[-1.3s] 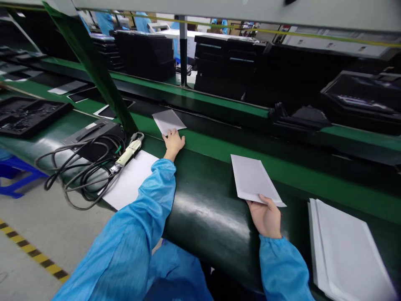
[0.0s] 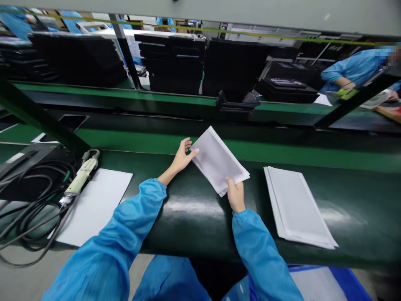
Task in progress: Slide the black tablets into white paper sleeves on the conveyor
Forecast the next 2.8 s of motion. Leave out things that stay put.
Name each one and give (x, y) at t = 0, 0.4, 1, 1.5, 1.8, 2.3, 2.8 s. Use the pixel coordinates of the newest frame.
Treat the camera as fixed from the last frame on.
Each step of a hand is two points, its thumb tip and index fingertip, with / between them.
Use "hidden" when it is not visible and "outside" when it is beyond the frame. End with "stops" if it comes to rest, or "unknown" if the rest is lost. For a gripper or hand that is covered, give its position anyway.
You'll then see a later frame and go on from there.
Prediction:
tablet in white paper sleeve: (219, 163) (219, 164) (235, 171) (302, 204) (297, 205) (350, 298) (340, 238)
tablet in white paper sleeve: (218, 160) (218, 163) (243, 169) (334, 210) (337, 216) outside outside
stack of white sleeved tablets: (298, 207) (298, 207) (298, 207) (298, 207) (305, 212) outside (374, 268)
left hand: (198, 151)/(193, 141) (197, 157)/(196, 147) (202, 156)/(199, 148) (257, 167)/(252, 157) (286, 168)/(282, 167) (338, 251)/(326, 227) (312, 220)/(322, 195)
right hand: (226, 176)/(226, 171) (230, 177)/(230, 173) (256, 180)/(255, 176) (315, 222)/(316, 227) (326, 240)/(324, 245) outside (345, 289)/(398, 289)

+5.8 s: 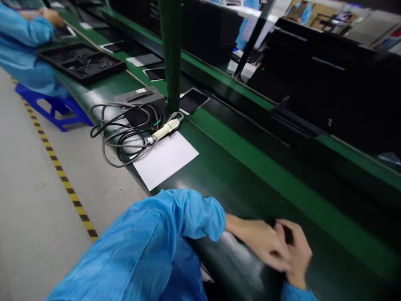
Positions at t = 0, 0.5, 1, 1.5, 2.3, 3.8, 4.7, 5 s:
black tablet: (194, 100) (194, 100) (200, 101) (248, 160) (277, 183) (276, 204) (277, 205) (281, 207)
white paper sleeve: hidden hidden (188, 105) (230, 160) (252, 176) (223, 155) (220, 155) (219, 154)
left hand: (285, 267)/(269, 255) (193, 119)/(192, 113) (195, 116)/(199, 115) (257, 183)/(257, 181) (247, 186)/(249, 188) (234, 168)/(228, 172) (235, 173)/(224, 175) (234, 172)/(224, 174)
right hand: (276, 218)/(275, 218) (243, 177)/(240, 177) (243, 176)/(238, 177) (275, 177)/(260, 171) (281, 198)/(275, 188) (287, 211)/(286, 205) (289, 210)/(284, 205) (303, 214)/(289, 212)

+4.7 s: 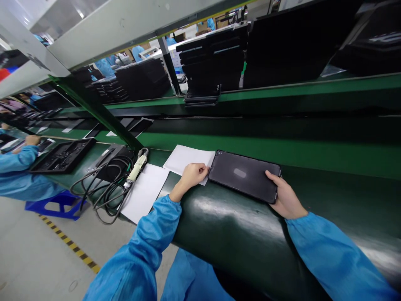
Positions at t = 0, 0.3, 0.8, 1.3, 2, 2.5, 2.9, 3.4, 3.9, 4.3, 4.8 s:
black tablet: (244, 176) (246, 175) (250, 173) (243, 176) (232, 190) (221, 175) hidden hidden hidden hidden hidden
white paper sleeve: (188, 162) (187, 162) (189, 162) (190, 162) (212, 172) (217, 173) (219, 179) (223, 181) (227, 184) (227, 184) (277, 203)
black tablet: (140, 127) (140, 127) (140, 127) (140, 127) (140, 127) (140, 127) (140, 127) (140, 127) (140, 127) (140, 127) (157, 128)
left hand: (208, 169)/(202, 175) (207, 169)/(201, 175) (205, 171)/(202, 175) (209, 170)/(206, 174) (229, 193)/(222, 198) (234, 202)/(226, 204) (239, 208)/(231, 206) (239, 209)/(233, 206) (191, 153)/(192, 153) (158, 146)/(159, 140) (157, 143)/(156, 139)
right hand: (261, 172)/(258, 170) (271, 169)/(263, 174) (268, 175)/(265, 171) (258, 179)/(257, 175) (235, 189)/(237, 180) (228, 201)/(227, 191) (239, 191)/(247, 193) (251, 183)/(249, 182) (288, 192)/(287, 193) (252, 221)/(246, 211) unknown

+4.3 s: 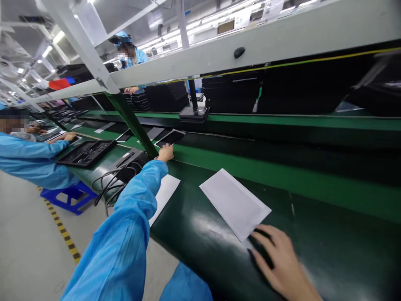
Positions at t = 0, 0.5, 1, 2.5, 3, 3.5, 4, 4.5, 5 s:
white paper sleeve: (234, 202) (289, 233) outside stops
black tablet: (170, 139) (176, 135) (187, 139) (284, 209) (281, 213) (290, 205) (280, 200) (269, 200) (264, 198)
white paper sleeve: hidden hidden hidden (199, 188) (208, 186) (203, 180) (198, 179) (197, 179) (195, 177)
left hand: (171, 155)/(173, 149) (170, 152)/(170, 148) (182, 149)/(183, 147) (194, 213)/(200, 211) (221, 202)/(220, 193) (231, 193)/(222, 194) (212, 203)/(213, 199) (214, 203)/(215, 199) (208, 187)/(207, 183)

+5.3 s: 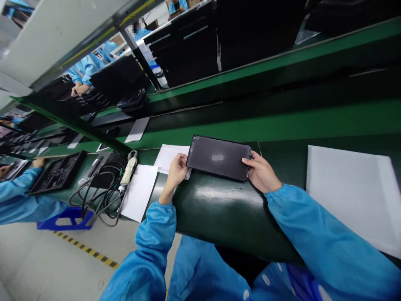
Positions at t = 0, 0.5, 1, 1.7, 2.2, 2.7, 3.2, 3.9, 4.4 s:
black tablet: (219, 158) (226, 157) (228, 158) (215, 170) (214, 176) hidden hidden hidden hidden
white paper sleeve: (172, 160) (175, 160) (177, 161) (182, 164) (193, 165) (199, 168) (220, 159) (222, 160) (227, 157)
left hand: (190, 164)/(186, 160) (191, 162)/(190, 159) (193, 165)/(194, 162) (200, 168)/(202, 167) (211, 176)/(214, 177) (221, 188)/(222, 182) (193, 165)/(190, 157) (192, 163)/(189, 150) (156, 138)/(154, 138)
right hand: (239, 161)/(241, 152) (245, 158)/(250, 153) (246, 161)/(253, 156) (227, 168)/(233, 165) (216, 181)/(216, 172) (216, 183)/(216, 173) (245, 158)/(250, 157) (237, 162)/(243, 153) (239, 159)/(245, 152)

